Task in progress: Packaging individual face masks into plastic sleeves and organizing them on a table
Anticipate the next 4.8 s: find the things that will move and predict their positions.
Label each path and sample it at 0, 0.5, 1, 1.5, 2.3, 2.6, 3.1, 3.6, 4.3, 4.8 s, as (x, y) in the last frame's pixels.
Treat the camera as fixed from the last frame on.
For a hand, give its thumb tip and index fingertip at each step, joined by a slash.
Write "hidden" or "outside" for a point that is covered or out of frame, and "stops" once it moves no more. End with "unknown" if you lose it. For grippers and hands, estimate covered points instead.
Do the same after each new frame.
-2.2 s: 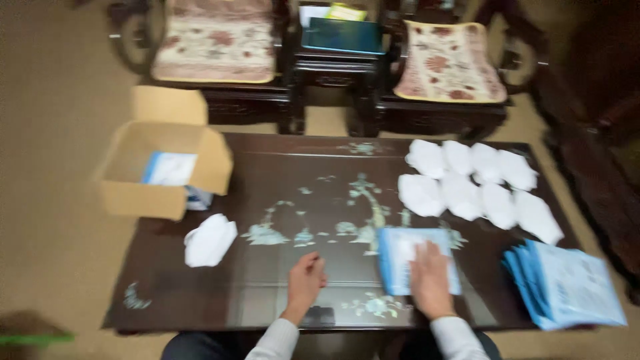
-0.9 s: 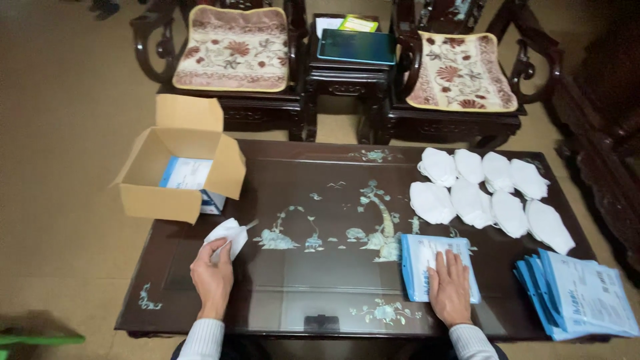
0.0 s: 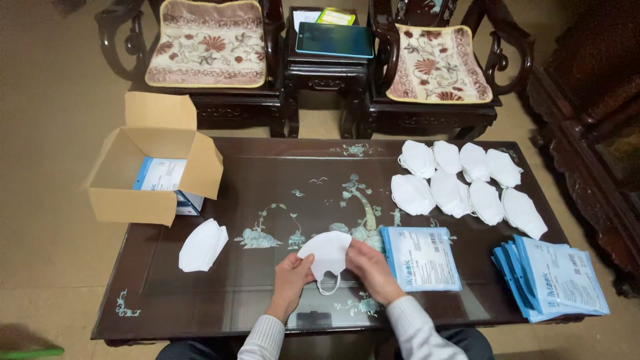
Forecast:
blue and white plastic mask sleeve: (421, 259) (421, 259) (421, 259) (421, 259) (422, 258) (418, 258) (362, 257) (355, 261) stops
white folded face mask: (325, 252) (321, 247) (325, 248) (323, 262) (321, 263) (325, 264) (331, 268) hidden hidden hidden
left hand: (313, 256)/(313, 259) (318, 256)/(322, 256) (320, 261)/(323, 259) (303, 250)/(317, 248) (318, 259)/(322, 256) (321, 259)/(327, 257) (330, 264)/(327, 276) (324, 248)/(342, 252) (345, 258)/(342, 261) (344, 257)/(345, 262)
right hand: (348, 252)/(342, 238) (328, 256)/(327, 263) (334, 264)/(328, 259) (334, 257)/(337, 254) (391, 264)/(401, 258) (397, 265)/(400, 265) (345, 269)/(349, 270) (352, 264)/(360, 239) (352, 264)/(356, 240) (350, 266)/(355, 240)

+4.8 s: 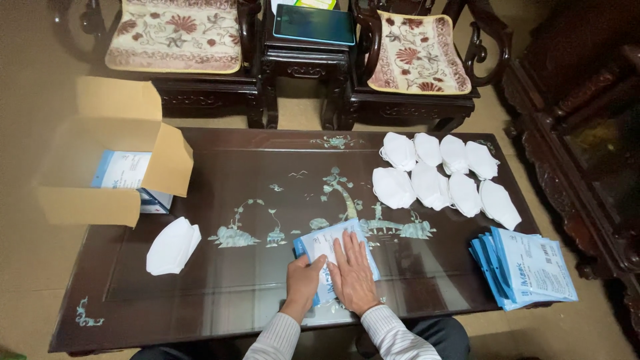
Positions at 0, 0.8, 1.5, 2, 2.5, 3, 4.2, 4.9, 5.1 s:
blue and white plastic mask sleeve: (336, 260) (365, 256) (403, 252) (403, 252) (403, 252) (403, 252) (403, 252) (403, 247) (383, 249)
white folded face mask: (172, 246) (172, 246) (172, 245) (169, 239) (244, 231) (300, 226) (301, 246) (304, 250) (317, 256)
left hand: (324, 256)/(326, 261) (293, 259)/(291, 253) (170, 260)/(142, 251) (163, 255)/(162, 259) unknown
right hand: (330, 265)/(336, 238) (356, 257)/(364, 237) (394, 255)/(403, 236) (395, 255)/(403, 237) unknown

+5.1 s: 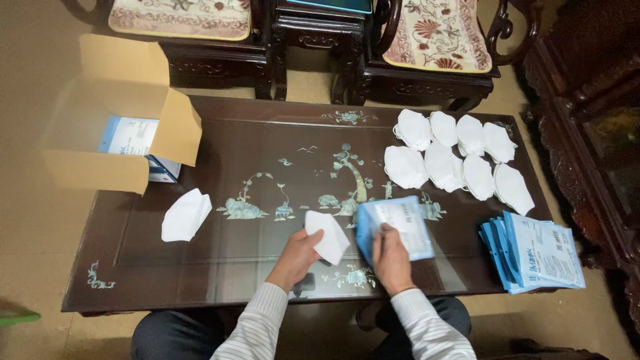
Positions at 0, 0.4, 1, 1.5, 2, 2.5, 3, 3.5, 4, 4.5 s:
blue and white plastic mask sleeve: (395, 232) (350, 231) (341, 236) (341, 235) (338, 236) (339, 237) (387, 232) (423, 234) stops
white folded face mask: (185, 215) (185, 215) (185, 215) (185, 215) (185, 215) (185, 215) (185, 215) (192, 209) (196, 209) (293, 224)
left hand: (326, 230)/(326, 228) (318, 236)/(320, 238) (320, 216)/(335, 230) (332, 230)/(332, 227) (325, 232)/(327, 233) (324, 230)/(324, 239) (294, 232)/(291, 226) (188, 224)/(164, 214) (186, 227)/(165, 211) (280, 233)/(276, 227)
right hand: (377, 237)/(380, 233) (332, 239)/(335, 241) (338, 238)/(348, 212) (339, 240)/(347, 212) (336, 243)/(343, 214) (332, 242)/(339, 215) (379, 237)/(384, 216) (420, 232)/(424, 215) (417, 232)/(423, 216) (379, 220)/(370, 218)

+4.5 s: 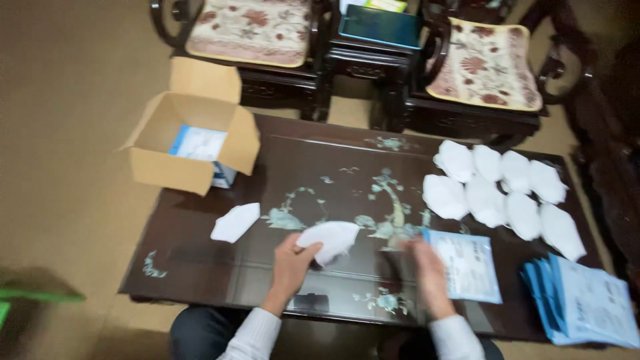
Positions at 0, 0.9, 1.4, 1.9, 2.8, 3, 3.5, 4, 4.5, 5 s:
blue and white plastic mask sleeve: (461, 266) (461, 266) (461, 266) (461, 266) (462, 266) (431, 259) (379, 250) stops
white folded face mask: (329, 240) (352, 235) (353, 259) (349, 248) (352, 250) (366, 261) (348, 251) hidden hidden hidden
left hand: (320, 246)/(316, 240) (350, 249)/(350, 248) (344, 260)/(346, 253) (348, 242)/(348, 240) (349, 246)/(351, 242) (362, 253)/(366, 251) (349, 246)/(351, 254) (354, 234)/(376, 238) (373, 249)/(373, 244) (365, 248)/(366, 248)
right hand: (417, 245)/(406, 243) (357, 250)/(353, 252) (373, 253)/(358, 248) (361, 248)/(362, 244) (440, 267)/(444, 270) (417, 266)/(421, 259) (361, 260)/(367, 255) (377, 255)/(387, 230) (379, 257)/(384, 232) (376, 258)/(382, 232)

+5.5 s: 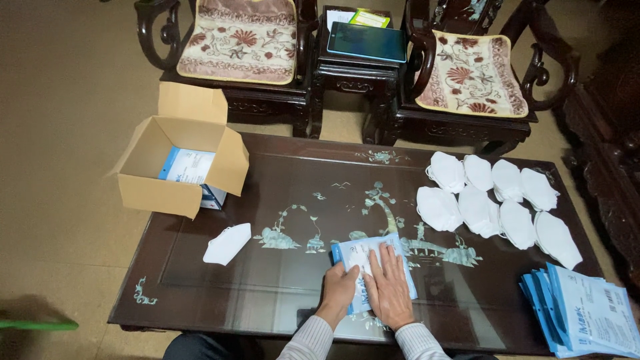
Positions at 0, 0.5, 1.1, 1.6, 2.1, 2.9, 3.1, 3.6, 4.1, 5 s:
blue and white plastic mask sleeve: (373, 273) (374, 273) (448, 280) stops
white folded face mask: (227, 244) (227, 244) (227, 244) (227, 241) (230, 242) (229, 243) (236, 242) (344, 259) (343, 258) (341, 265)
left hand: (357, 268)/(360, 269) (327, 261)/(325, 255) (248, 249)/(245, 241) (225, 253)/(208, 239) (225, 253)/(211, 244) (224, 256)/(204, 234) (232, 253)/(231, 250) (341, 268)/(342, 264) (341, 268)/(343, 268) (341, 262)/(345, 262)
right hand: (366, 277)/(371, 250) (363, 276)/(373, 249) (439, 278)/(447, 260) (437, 279)/(446, 260) (438, 280)/(447, 261) (439, 281)/(448, 263) (434, 282)/(463, 261) (350, 263)/(346, 265) (350, 267)/(347, 271) (353, 266)/(358, 262)

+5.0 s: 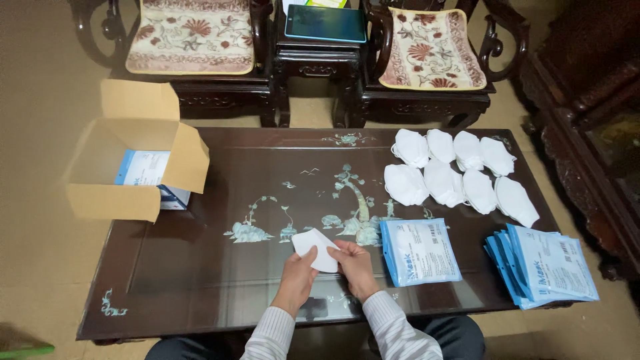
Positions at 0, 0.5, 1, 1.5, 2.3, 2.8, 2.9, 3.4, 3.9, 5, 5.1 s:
blue and white plastic mask sleeve: (420, 252) (421, 251) (385, 247) (345, 254) (346, 254) (345, 253) (345, 253) (344, 250) (209, 162) (146, 167) (151, 164)
white folded face mask: (317, 250) (318, 251) (340, 261) hidden hidden hidden hidden hidden hidden hidden hidden
left hand: (315, 247)/(319, 246) (317, 249)/(320, 245) (337, 257)/(342, 257) (306, 241)/(325, 243) (341, 248)/(340, 246) (336, 247)/(337, 243) (334, 247)/(337, 244) (327, 253)/(296, 239) (175, 180)/(163, 167) (160, 178)/(168, 179) (165, 166)/(164, 168)
right hand: (329, 249)/(333, 245) (389, 257)/(405, 242) (369, 255)/(372, 252) (329, 263)/(336, 251) (349, 254)/(356, 229) (349, 255)/(352, 230) (348, 256)/(352, 230) (343, 252)/(351, 230) (364, 256)/(377, 238) (357, 254)/(372, 231) (359, 254)/(375, 232)

